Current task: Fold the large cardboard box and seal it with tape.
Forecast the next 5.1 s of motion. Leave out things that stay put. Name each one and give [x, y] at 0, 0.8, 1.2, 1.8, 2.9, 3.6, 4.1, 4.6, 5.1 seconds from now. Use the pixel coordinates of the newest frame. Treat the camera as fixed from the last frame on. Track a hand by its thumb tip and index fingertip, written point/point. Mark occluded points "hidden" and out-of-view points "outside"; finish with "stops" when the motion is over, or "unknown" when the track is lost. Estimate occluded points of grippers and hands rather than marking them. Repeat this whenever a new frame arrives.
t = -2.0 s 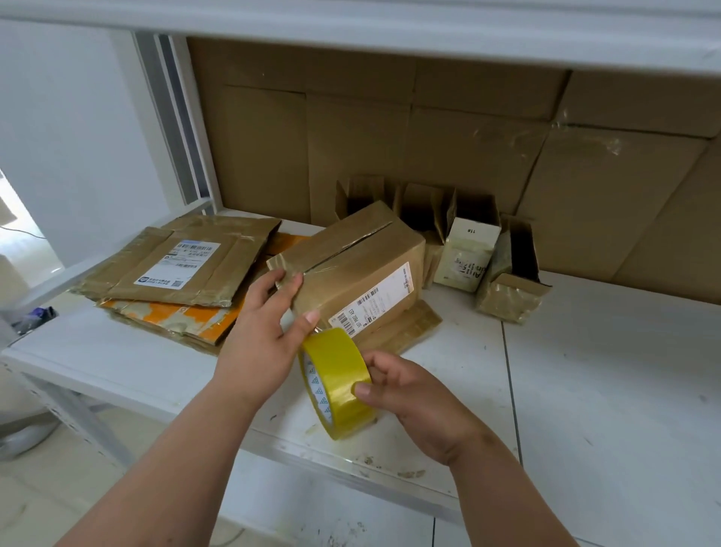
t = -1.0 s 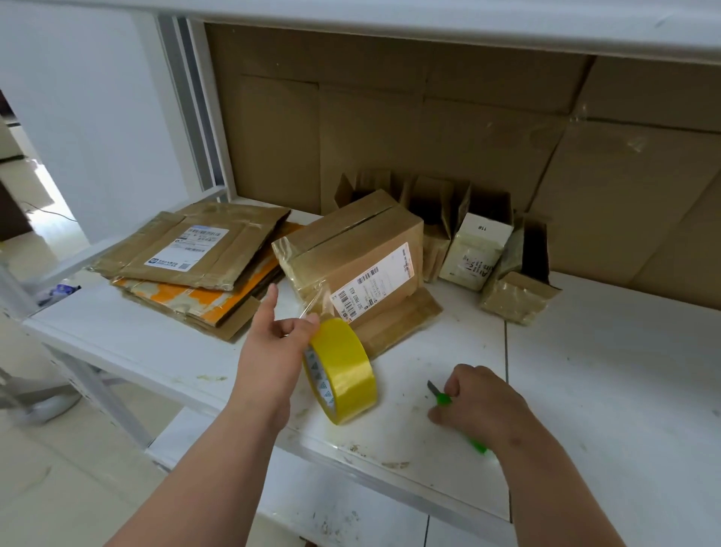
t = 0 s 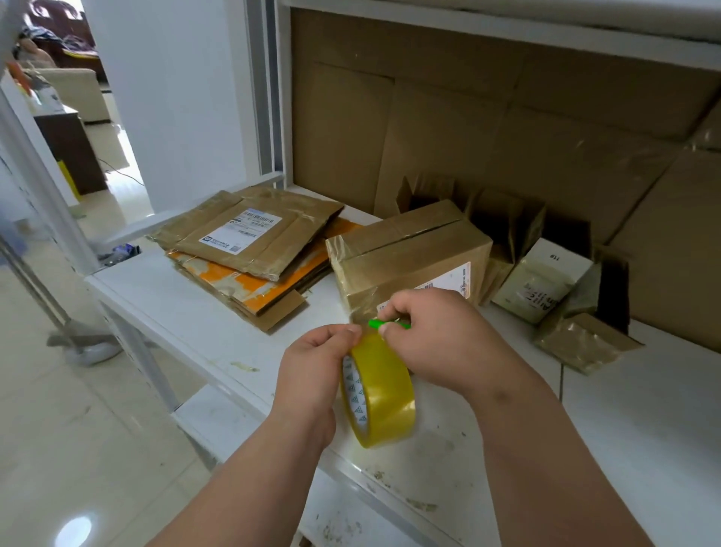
brown cardboard box with shipping label: [411, 262] [411, 262] [411, 262] [411, 262] [418, 266] [382, 277] [370, 294] [401, 286] [459, 306]
yellow packing tape roll: [377, 389] [377, 391] [378, 391] [377, 387] [391, 387] [408, 390] [461, 411] [419, 454] [491, 450]
green utility knife: [386, 325] [450, 362] [425, 367] [379, 376] stops
left hand: [358, 327]/[363, 327] [363, 328]/[365, 329] [363, 330]/[368, 328] [336, 296]/[308, 273] [353, 303]/[373, 263] [314, 269]/[332, 228] [293, 244]/[333, 217] [438, 287]/[382, 231] [403, 272]/[431, 256]
right hand: [381, 321]/[377, 324] [453, 367]/[451, 356] [412, 320]/[409, 334] [370, 324]/[371, 330] [404, 332]/[398, 330] [424, 331]/[420, 334] [486, 342]/[480, 345] [436, 374]/[431, 380] [518, 374]/[508, 377]

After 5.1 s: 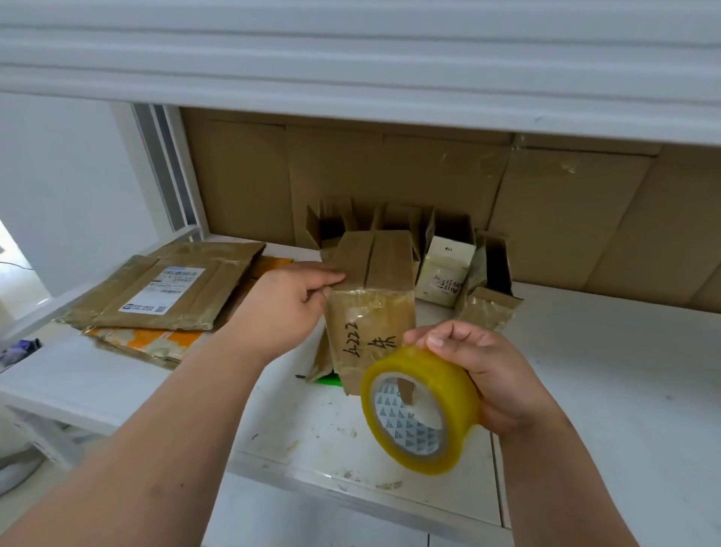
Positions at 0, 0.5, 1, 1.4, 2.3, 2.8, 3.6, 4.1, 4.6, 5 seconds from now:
brown cardboard box with shipping label: [372, 305] [407, 285] [407, 285] [407, 285] [407, 285] [407, 285] [407, 285] [407, 285] [428, 298] [420, 300]
yellow packing tape roll: [420, 409] [427, 388] [428, 404] [420, 401] [448, 331] [531, 311] [493, 338] [486, 349] [490, 360] [486, 362]
left hand: [323, 289]/[344, 271] [425, 309]/[398, 321] [404, 340]/[392, 347] [390, 344]/[381, 347] [322, 264]/[326, 276] [294, 255]/[296, 259] [310, 302]/[307, 303] [336, 291]/[326, 291] [357, 299]/[362, 287] [349, 306]/[366, 294]
right hand: [426, 344]/[419, 349] [417, 324]/[418, 329] [403, 335]/[397, 338] [389, 339]/[382, 341] [498, 323]/[450, 321] [592, 277]/[522, 260] [469, 291]/[474, 302] [465, 296]/[453, 301] [432, 316]/[460, 322] [431, 320]/[454, 319]

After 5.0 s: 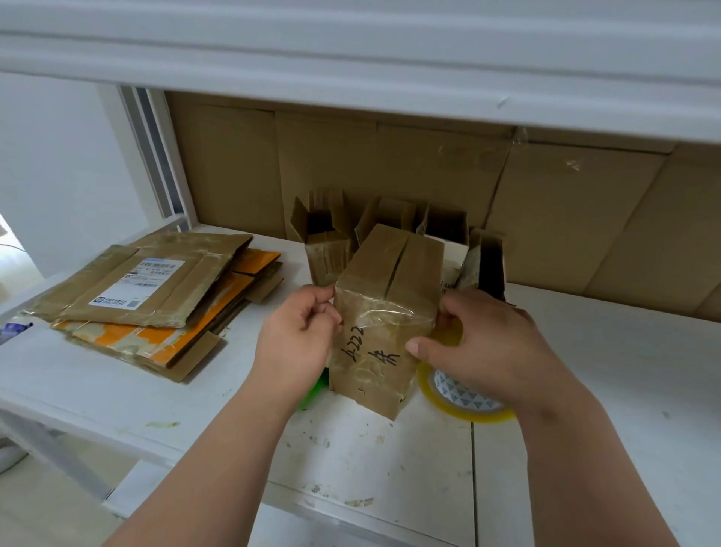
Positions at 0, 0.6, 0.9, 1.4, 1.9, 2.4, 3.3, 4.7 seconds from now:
brown cardboard box with shipping label: [385, 316] [382, 323] [382, 323] [373, 327] [373, 329] [380, 327] [380, 327] [361, 297]
yellow packing tape roll: [467, 378] [466, 393] [465, 394] [444, 401] [417, 423] [414, 429] [368, 447] [344, 414]
green utility knife: [314, 390] [314, 390] [314, 390] [314, 390] [314, 390] [311, 388] [375, 349] [354, 331]
left hand: [324, 310]/[342, 298] [356, 300]/[346, 294] [347, 302]/[343, 294] [326, 304]/[328, 295] [335, 334]/[324, 304] [314, 393]/[307, 381] [366, 349]/[366, 348] [323, 354]/[301, 358]
right hand: [409, 330]/[436, 328] [416, 322]/[442, 341] [415, 329]/[436, 340] [398, 338]/[420, 350] [386, 391]/[391, 369] [386, 391]/[394, 373] [391, 396]/[388, 376] [348, 336]/[345, 311]

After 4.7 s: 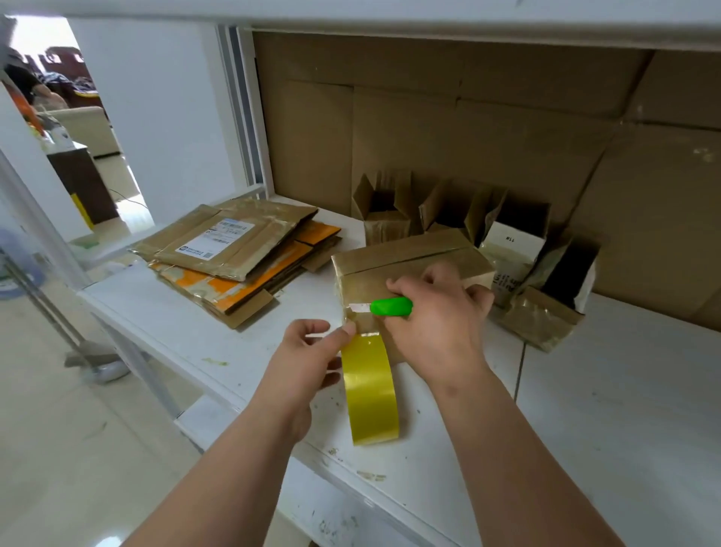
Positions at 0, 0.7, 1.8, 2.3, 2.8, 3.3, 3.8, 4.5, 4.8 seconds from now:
yellow packing tape roll: [370, 388] [396, 404] [392, 398] [394, 401] [394, 400] [378, 407] [375, 409] [371, 408] [367, 409]
green utility knife: [389, 307] [395, 301] [409, 337] [390, 335] [401, 330] [388, 328] stops
left hand: [357, 325]/[338, 326] [381, 346]/[380, 364] [366, 346]/[370, 341] [366, 342]/[369, 341] [369, 340]/[370, 343] [365, 345]/[372, 346] [366, 347]/[373, 349] [365, 344]/[372, 346] [361, 345]/[368, 348]
right hand: [385, 313]/[388, 288] [376, 301]/[398, 284] [401, 341]/[410, 336] [381, 327]/[395, 335] [384, 322]/[402, 334] [375, 318]/[393, 326] stops

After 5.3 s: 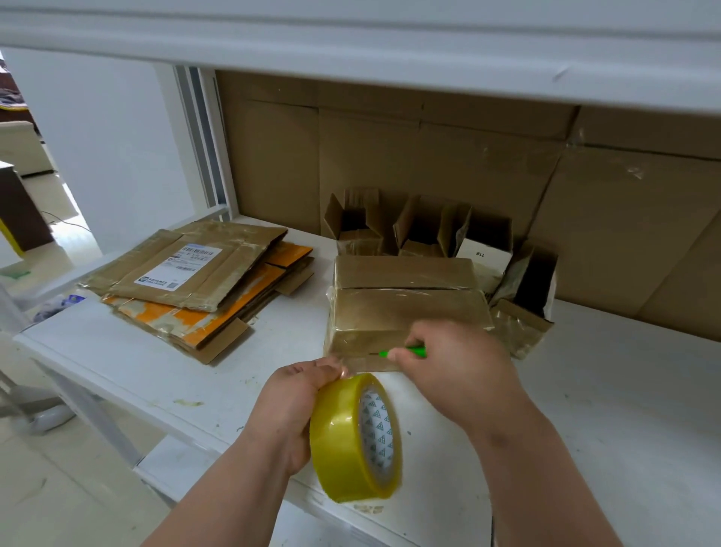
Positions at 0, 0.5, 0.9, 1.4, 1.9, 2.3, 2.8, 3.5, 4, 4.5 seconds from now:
brown cardboard box with shipping label: [406, 307] [406, 307] [394, 309] [389, 304] [392, 303] [392, 298] [391, 299] [398, 310] stops
yellow packing tape roll: [355, 438] [349, 440] [342, 445] [307, 421] [326, 421] [325, 419] [310, 418] [319, 417] [332, 417] [332, 411]
green utility knife: [406, 353] [412, 298] [382, 303] [377, 299] [372, 293] [368, 289] [364, 291] [466, 337] [460, 393] [460, 393]
left hand: [344, 373]/[349, 372] [344, 375]/[350, 376] [327, 377]/[337, 382] [321, 355]/[326, 368] [339, 351]/[344, 368] [337, 352]/[341, 367] [318, 349]/[330, 363] [329, 342]/[338, 356] [337, 341]/[345, 358] [334, 335]/[349, 350]
right hand: [388, 342]/[403, 350] [420, 304]/[402, 284] [347, 329]/[379, 286] [349, 325]/[384, 287] [339, 317]/[382, 288] [331, 309]/[380, 279] [323, 322]/[385, 292] [469, 361]/[477, 341] [475, 373]/[488, 336] [458, 309]/[448, 314]

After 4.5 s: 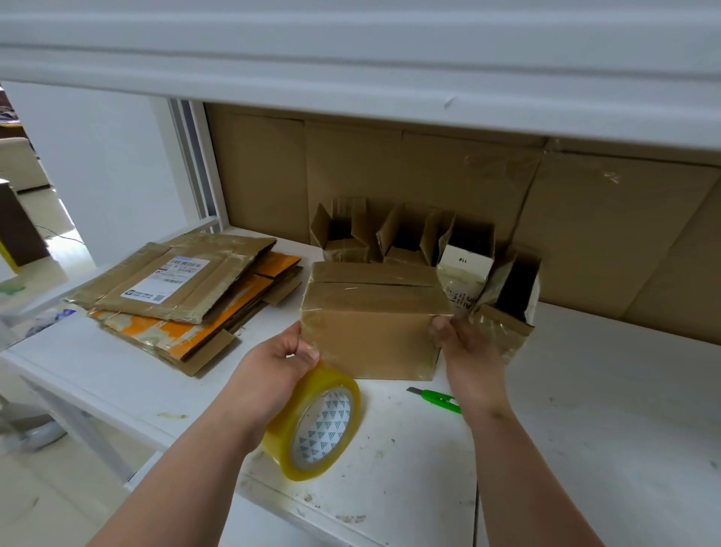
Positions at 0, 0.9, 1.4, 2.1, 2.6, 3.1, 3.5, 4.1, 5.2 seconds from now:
brown cardboard box with shipping label: [374, 321] [389, 332] [494, 399] outside outside outside [699, 384] [616, 313] [699, 347]
yellow packing tape roll: [312, 421] [326, 450] outside outside outside outside outside [572, 435] [624, 520]
left hand: [315, 344]/[329, 359] [321, 373]/[331, 393] [385, 446]/[383, 489] outside [651, 533]/outside [635, 495]/[661, 529] [633, 451]/[655, 477] [586, 365]/[582, 369] [610, 432]/[637, 447]
right hand: [438, 315]/[429, 321] [466, 320]/[462, 307] [677, 390]/[601, 411] outside outside [689, 476]/outside [685, 425]/[680, 405] [612, 375]/[617, 349] [621, 454]/[623, 427]

